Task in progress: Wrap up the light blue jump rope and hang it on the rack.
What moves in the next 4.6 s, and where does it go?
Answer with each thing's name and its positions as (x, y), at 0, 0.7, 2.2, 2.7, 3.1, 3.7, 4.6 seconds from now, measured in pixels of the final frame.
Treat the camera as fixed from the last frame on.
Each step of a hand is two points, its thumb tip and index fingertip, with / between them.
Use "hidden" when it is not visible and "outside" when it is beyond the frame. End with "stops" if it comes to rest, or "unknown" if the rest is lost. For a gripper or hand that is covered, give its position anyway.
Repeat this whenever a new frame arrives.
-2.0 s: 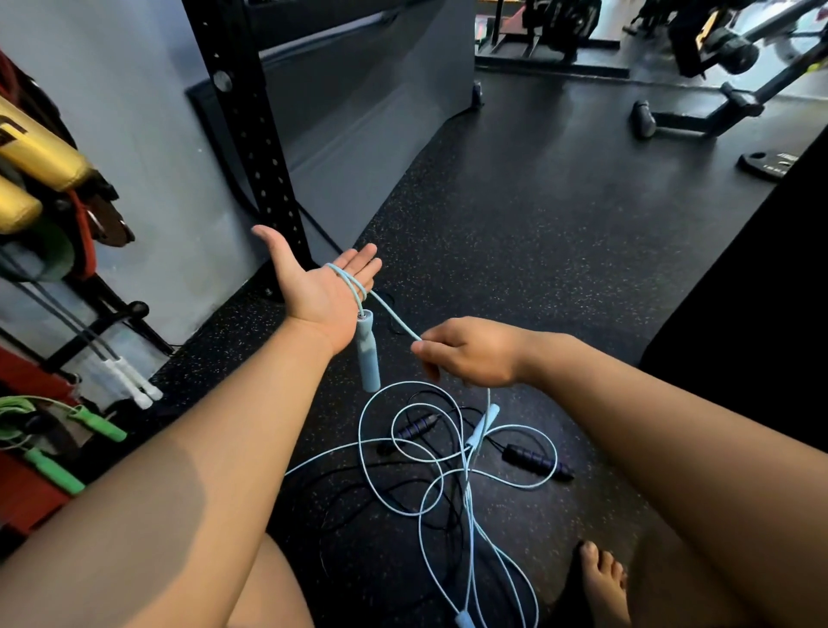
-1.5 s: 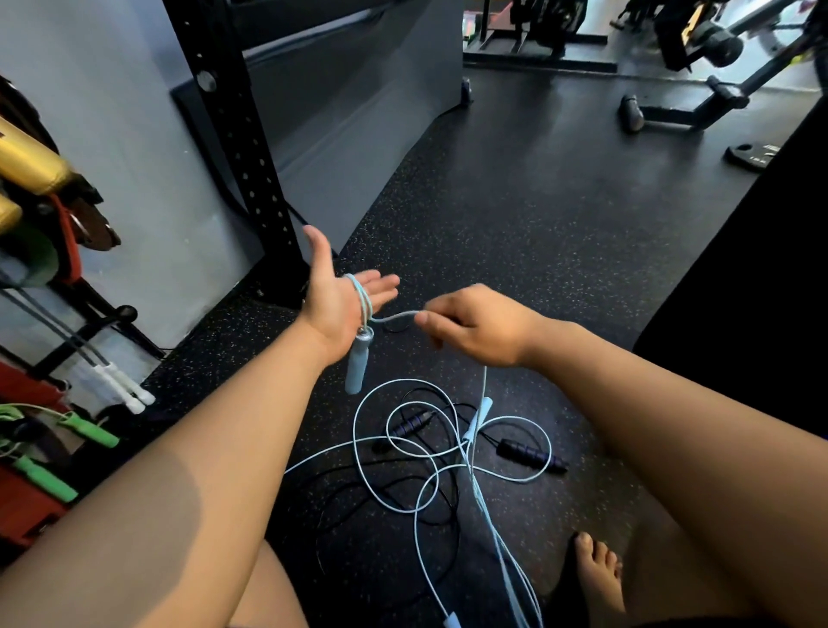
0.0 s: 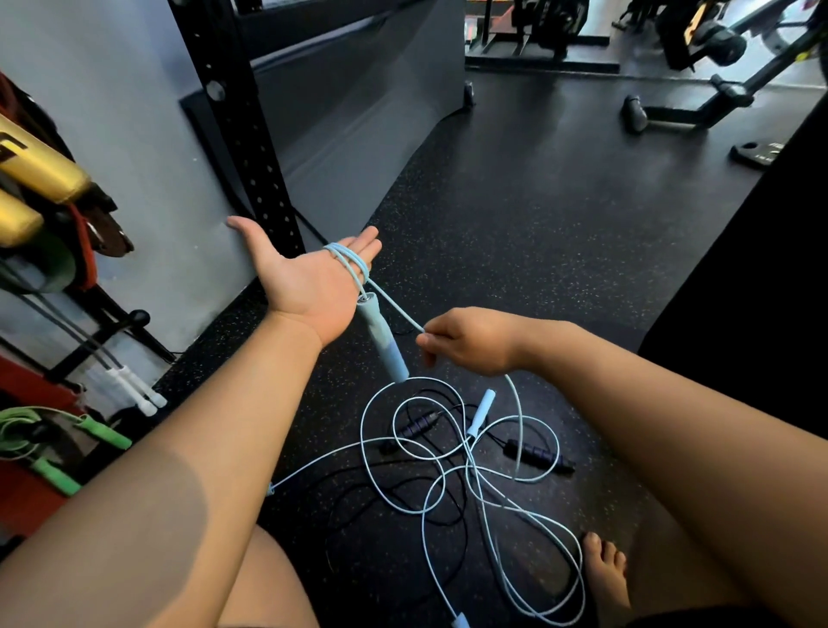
light blue jump rope: (362, 274) (440, 337) (430, 334) (381, 272) (361, 275) (419, 327) (378, 292)
left hand: (241, 207)/(368, 239) (392, 244)/(471, 339) (386, 241)/(460, 337) (263, 214)/(379, 238) (259, 214)/(374, 244) (364, 234)/(449, 328) (310, 227)/(389, 269)
right hand: (415, 339)/(429, 364) (447, 278)/(471, 301) (448, 284)/(473, 303) (427, 315)/(429, 344) (409, 336)/(418, 354) (447, 279)/(474, 308) (400, 340)/(419, 360)

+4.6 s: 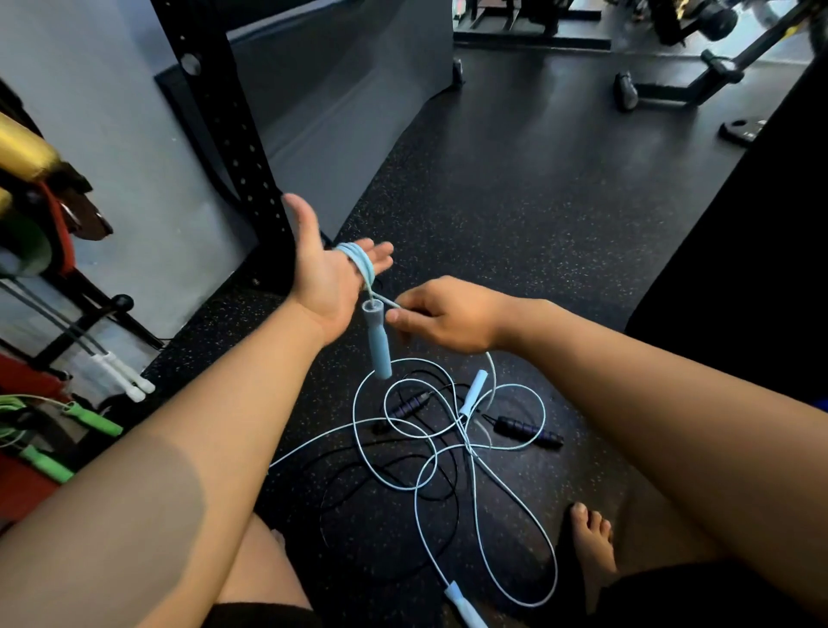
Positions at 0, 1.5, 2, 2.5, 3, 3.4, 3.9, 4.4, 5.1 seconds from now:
light blue jump rope: (364, 268) (375, 264) (406, 316) (392, 275) (378, 282) (417, 330) (393, 281) (361, 260) (410, 310)
left hand: (292, 201)/(375, 246) (300, 196)/(390, 246) (376, 208)/(429, 322) (296, 191)/(405, 246) (327, 213)/(393, 264) (394, 225)/(446, 334) (283, 190)/(384, 243) (272, 191)/(367, 231) (356, 204)/(425, 301)
right hand: (387, 315)/(406, 335) (393, 304)/(415, 313) (424, 287)/(451, 289) (422, 335)/(421, 345) (414, 313)/(417, 329) (427, 295)/(455, 298) (435, 322)/(451, 342) (401, 325)/(430, 337) (440, 255)/(468, 294)

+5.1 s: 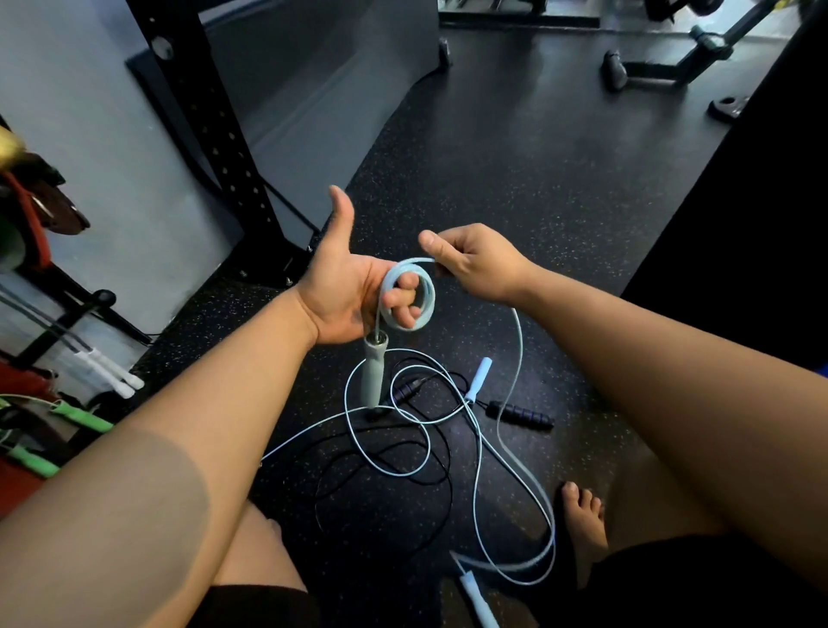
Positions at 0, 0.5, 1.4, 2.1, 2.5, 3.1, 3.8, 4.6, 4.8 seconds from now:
light blue jump rope: (392, 295) (354, 237) (395, 303) (377, 263) (344, 239) (401, 321) (372, 246) (393, 319) (389, 316)
left hand: (331, 187)/(405, 285) (244, 173)/(357, 201) (349, 193)/(416, 296) (260, 178)/(370, 226) (237, 182)/(343, 194) (384, 221)/(426, 333) (267, 174)/(385, 210) (380, 215)/(418, 326) (375, 208)/(409, 316)
right hand: (421, 238)/(451, 277) (412, 311)/(413, 331) (408, 257)/(441, 279) (415, 266)/(419, 304) (404, 324)/(411, 346) (410, 268)/(428, 293) (420, 315)/(422, 333) (406, 294)/(420, 292) (405, 276)/(432, 292)

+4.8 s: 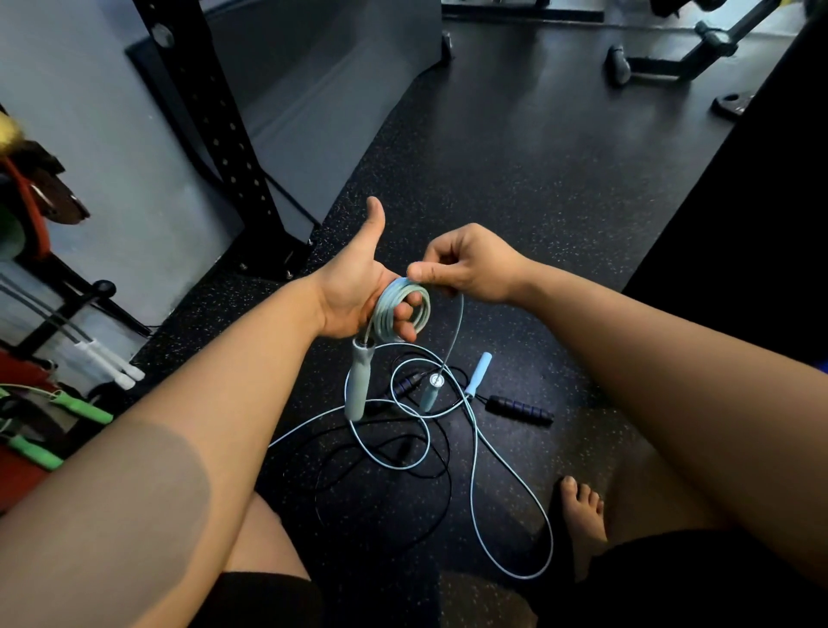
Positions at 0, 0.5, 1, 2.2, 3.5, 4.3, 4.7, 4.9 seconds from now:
light blue jump rope: (391, 308) (377, 257) (347, 234) (395, 287) (348, 282) (78, 430) (33, 416) (12, 406)
left hand: (379, 198)/(412, 308) (268, 158)/(374, 217) (255, 169)/(345, 201) (335, 170)/(385, 270) (321, 255)/(327, 243) (43, 424)/(46, 404) outside outside
right hand: (407, 268)/(435, 285) (417, 264)/(436, 294) (404, 316)/(404, 327) (416, 246)/(404, 281) (351, 255)/(356, 278) (76, 412)/(68, 408) (24, 396)/(20, 390) outside

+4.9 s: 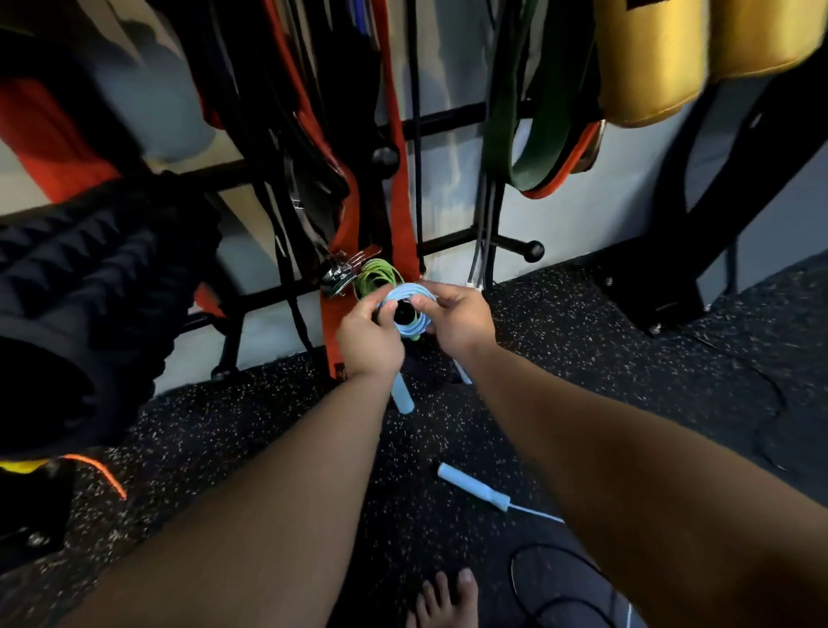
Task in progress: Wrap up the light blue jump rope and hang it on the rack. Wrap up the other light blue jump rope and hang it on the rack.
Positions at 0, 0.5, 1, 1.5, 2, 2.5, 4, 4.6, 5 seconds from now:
light blue jump rope: (409, 317) (397, 295) (384, 283) (390, 298) stops
light blue jump rope: (498, 500) (498, 500) (498, 500) (498, 500) (498, 500) (498, 500) outside outside hidden
left hand: (386, 302)/(387, 287) (377, 300)/(379, 289) (365, 274)/(357, 285) (380, 324)/(371, 319) (529, 462)/(516, 455) outside (560, 571)/(562, 576) outside unknown
right hand: (412, 299)/(411, 288) (405, 293)/(401, 286) (388, 274)/(390, 277) (416, 315)/(422, 302) (576, 493)/(580, 476) outside outside outside unknown

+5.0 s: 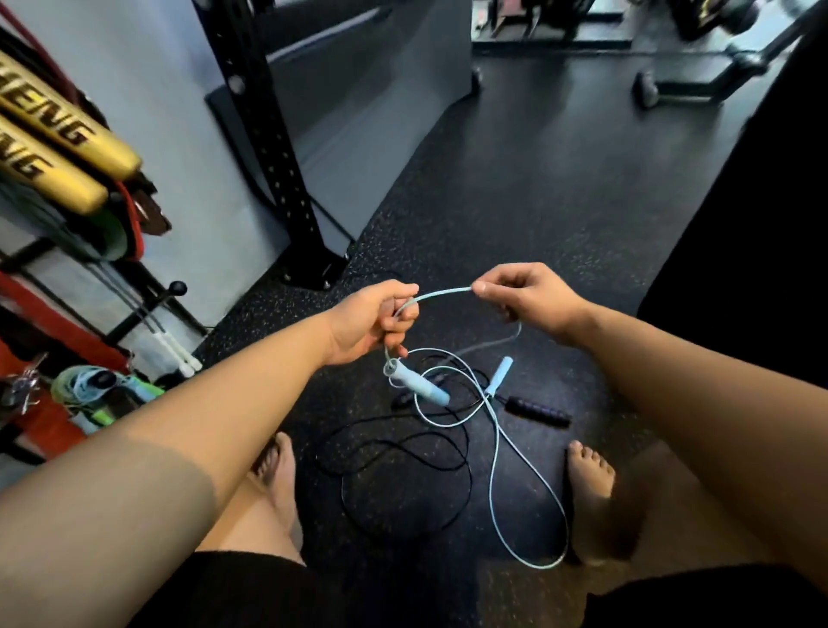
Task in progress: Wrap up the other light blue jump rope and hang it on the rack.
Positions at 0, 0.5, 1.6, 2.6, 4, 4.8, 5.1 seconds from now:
light blue jump rope: (453, 369) (440, 338) (437, 328) (442, 313) (435, 299) (418, 290) (439, 314)
left hand: (422, 288)/(409, 316) (426, 234)/(445, 283) (380, 209)/(435, 239) (405, 223)/(457, 295) (380, 214)/(449, 277) (376, 225)/(431, 275) (416, 234)/(472, 324)
right hand: (471, 289)/(474, 295) (446, 267)/(445, 274) (453, 335)/(457, 338) (457, 275)/(465, 288) (459, 275)/(469, 296) (433, 309)/(452, 319) (448, 296)/(458, 292)

